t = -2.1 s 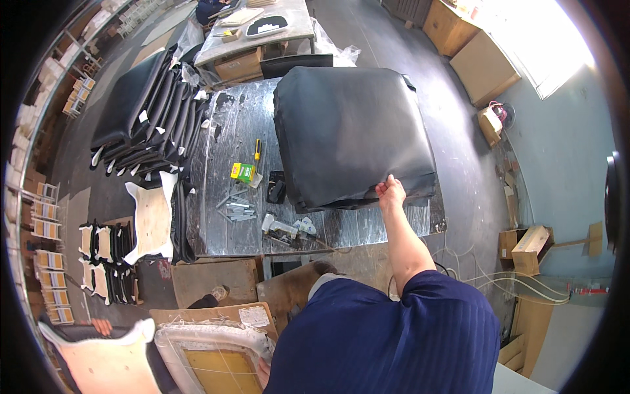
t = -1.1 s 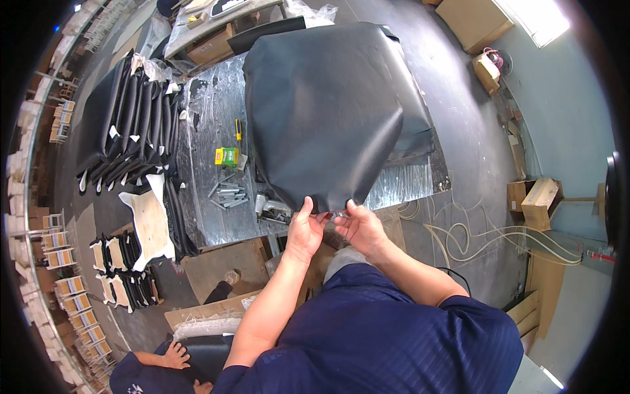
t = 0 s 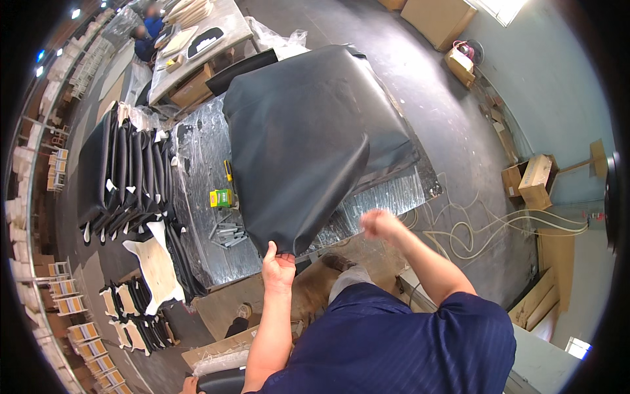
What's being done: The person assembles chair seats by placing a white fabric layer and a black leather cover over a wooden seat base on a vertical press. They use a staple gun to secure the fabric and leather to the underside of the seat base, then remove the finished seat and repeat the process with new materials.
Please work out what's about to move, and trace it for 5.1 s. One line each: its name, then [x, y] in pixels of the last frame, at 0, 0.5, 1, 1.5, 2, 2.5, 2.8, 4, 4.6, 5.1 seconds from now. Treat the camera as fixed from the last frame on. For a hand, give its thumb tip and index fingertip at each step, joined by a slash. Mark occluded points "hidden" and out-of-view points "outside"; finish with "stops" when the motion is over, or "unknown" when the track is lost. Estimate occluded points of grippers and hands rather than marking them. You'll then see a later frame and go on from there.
black leather cover: [295, 153] [299, 152] [298, 152] [294, 177] [295, 185] [303, 172] [277, 208] [299, 379] outside outside
left hand: [269, 238]/[275, 233] [265, 234]/[272, 230] [265, 238]/[269, 234] [253, 260]/[256, 256] [250, 262]/[253, 258] [268, 254]/[272, 248] [286, 282]/[297, 278] [297, 383]/outside outside outside
right hand: [359, 216]/[360, 222] [361, 152]/[364, 153] [365, 169]/[354, 176] [359, 172]/[348, 185] [362, 171]/[359, 171] [370, 149]/[367, 148] [326, 101]/[317, 104] [282, 392]/[287, 391] outside outside

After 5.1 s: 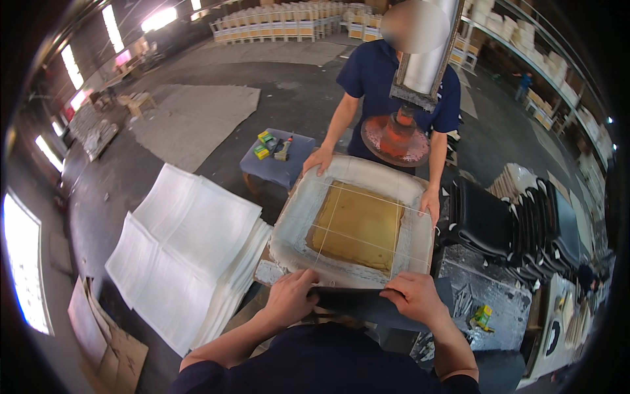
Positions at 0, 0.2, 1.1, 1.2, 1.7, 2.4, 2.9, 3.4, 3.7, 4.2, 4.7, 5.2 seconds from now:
black leather cover: [364, 303] [348, 303] [353, 242] [350, 237] [354, 239] [354, 233] [350, 230] [345, 232] [353, 231] [355, 225] [358, 235] [357, 234]
wooden seat base with white fabric layer: [212, 229] [212, 229] [212, 229] [212, 229] [212, 229] [212, 229] [212, 229] [212, 229] [195, 230] [197, 237] [199, 228] [197, 228]
left hand: [314, 293]/[314, 280] [294, 300]/[292, 287] [309, 161]/[310, 156] [310, 151]/[311, 146] [275, 230]/[265, 224] [272, 236]/[261, 230] [300, 262]/[294, 244] [214, 280]/[213, 284] [199, 268]/[199, 278] [205, 262]/[202, 271] [205, 261]/[205, 267] [205, 257]/[202, 262]
right hand: [383, 294]/[390, 291] [378, 295]/[384, 291] [420, 186]/[421, 182] [414, 174]/[415, 170] [437, 267]/[449, 261] [434, 268]/[444, 266] [315, 286]/[318, 279] [332, 289]/[333, 282] [334, 292]/[343, 284] [340, 287]/[345, 280] [343, 293]/[347, 290] [343, 290]/[347, 288]

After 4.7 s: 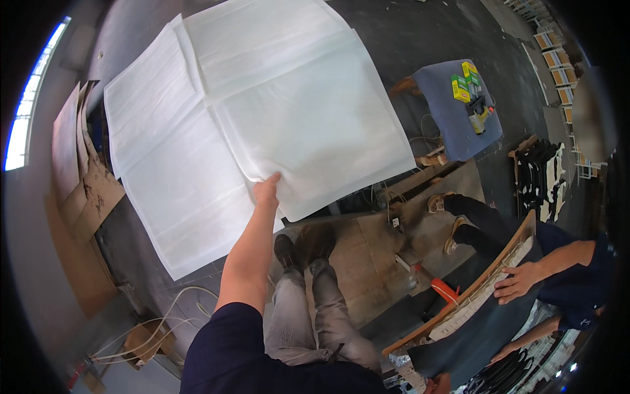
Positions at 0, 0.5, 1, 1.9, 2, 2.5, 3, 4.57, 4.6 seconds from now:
black leather cover: [477, 335] [477, 334] [478, 334] [479, 321] [476, 321] [482, 349] stops
wooden seat base with white fabric layer: [310, 123] [309, 124] [310, 127] [290, 117] [273, 123] [174, 164] [274, 251] [397, 111] [402, 113]
left hand: [279, 170]/[271, 171] [284, 168]/[272, 165] [277, 166]/[266, 167] [235, 113]/[243, 114] [198, 114]/[207, 115] [44, 228]/[52, 204] outside [28, 152]/[117, 67] [39, 155]/[119, 78]
right hand: [430, 378]/[434, 378] [432, 377]/[436, 378] [428, 378]/[432, 378] [421, 372]/[427, 371] [421, 370]/[427, 370] [429, 377]/[437, 374] [281, 221]/[248, 217] [577, 314]/[563, 245] [566, 328]/[554, 265]

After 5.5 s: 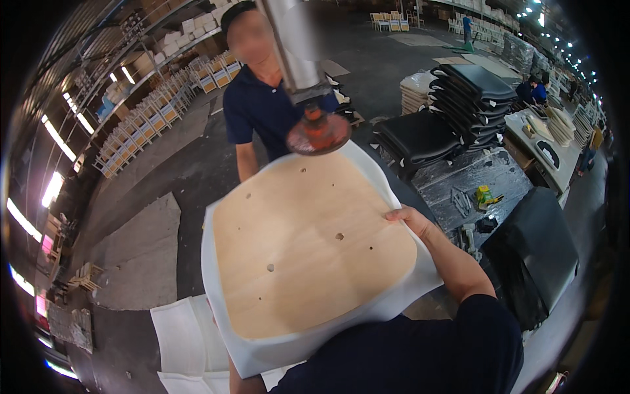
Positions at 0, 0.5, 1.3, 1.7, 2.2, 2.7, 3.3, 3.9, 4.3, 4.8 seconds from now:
black leather cover: [402, 192] [402, 192] [402, 192] [402, 192] hidden hidden [281, 289] [270, 261] [270, 264] [273, 268]
wooden seat base with white fabric layer: [310, 241] [330, 209] [340, 223] [341, 223] [340, 223] [342, 221] [339, 232] stops
left hand: [192, 303]/[213, 288] [223, 264]/[242, 247] [284, 273]/[294, 267] [285, 273]/[290, 267] [288, 270]/[281, 268] [283, 269]/[278, 267] [280, 282]/[283, 287] [285, 263]/[286, 273] [286, 269]/[286, 278] [286, 278]/[290, 286]
right hand: [386, 214]/[371, 212] [393, 172]/[381, 178] [415, 206]/[416, 206] [413, 213]/[413, 212] [405, 216]/[406, 210] [405, 219]/[417, 210] [411, 209]/[413, 215] [414, 203]/[414, 206] [412, 206]/[413, 210] [414, 207]/[419, 214]

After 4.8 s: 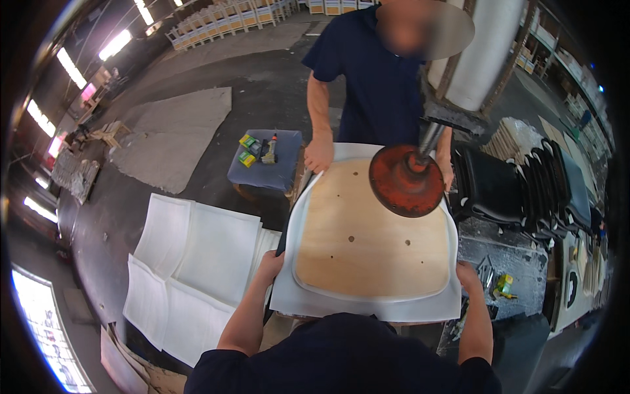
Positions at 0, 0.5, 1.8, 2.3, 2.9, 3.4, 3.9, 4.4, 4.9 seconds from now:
black leather cover: [282, 241] [280, 243] [302, 218] [316, 206] [316, 206] [316, 206] [316, 206] [316, 206] [341, 290]
left hand: [291, 249]/[291, 256] [282, 253]/[284, 262] [291, 247]/[291, 262] [337, 218]/[336, 218] [341, 252]/[344, 229] [340, 254]/[338, 233] [305, 236]/[311, 221] [310, 289]/[319, 300] [321, 281]/[328, 294]
right hand: [451, 260]/[449, 268] [447, 261]/[445, 270] [444, 257]/[447, 269] [414, 229]/[418, 224] [398, 246]/[409, 233] [397, 255]/[412, 239] [427, 261]/[432, 250] [365, 312]/[358, 311] [362, 290]/[348, 291]

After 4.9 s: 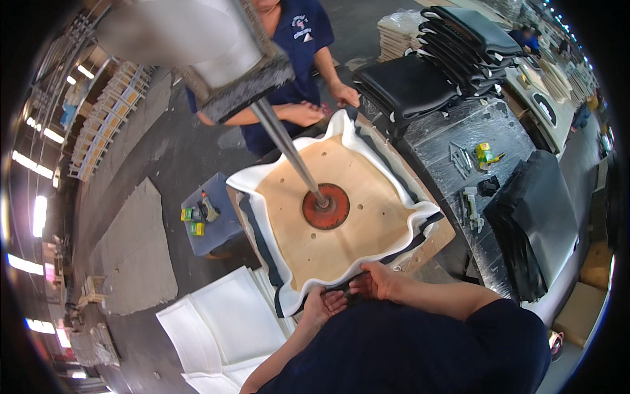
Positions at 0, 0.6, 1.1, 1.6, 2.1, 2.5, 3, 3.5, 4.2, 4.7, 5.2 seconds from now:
black leather cover: [340, 283] [346, 282] [355, 283] [360, 276] [362, 275] [370, 270] [370, 270] [370, 270] [397, 250] [379, 260] [361, 272]
gray pneumatic staple gun: [470, 207] [470, 207] [470, 207] [470, 207] [470, 207] [470, 207] [470, 207] [470, 198] [475, 225] [459, 275] [446, 255]
left hand: [322, 285]/[337, 290] [317, 283]/[329, 300] [324, 281]/[340, 292] [335, 273]/[355, 284] [338, 277]/[355, 290] [336, 276]/[354, 284] [416, 268]/[421, 253] [412, 272]/[421, 257] [391, 281]/[396, 263] [363, 281]/[362, 274] [399, 237]/[393, 236]
right hand: [360, 265]/[350, 276] [355, 269]/[353, 285] [377, 258]/[371, 277] [380, 242]/[372, 272] [382, 251]/[381, 272] [406, 256]/[399, 277] [456, 259]/[453, 263] [465, 210]/[469, 206] [467, 224]/[470, 216] [450, 274]/[452, 266] [436, 264]/[435, 248]

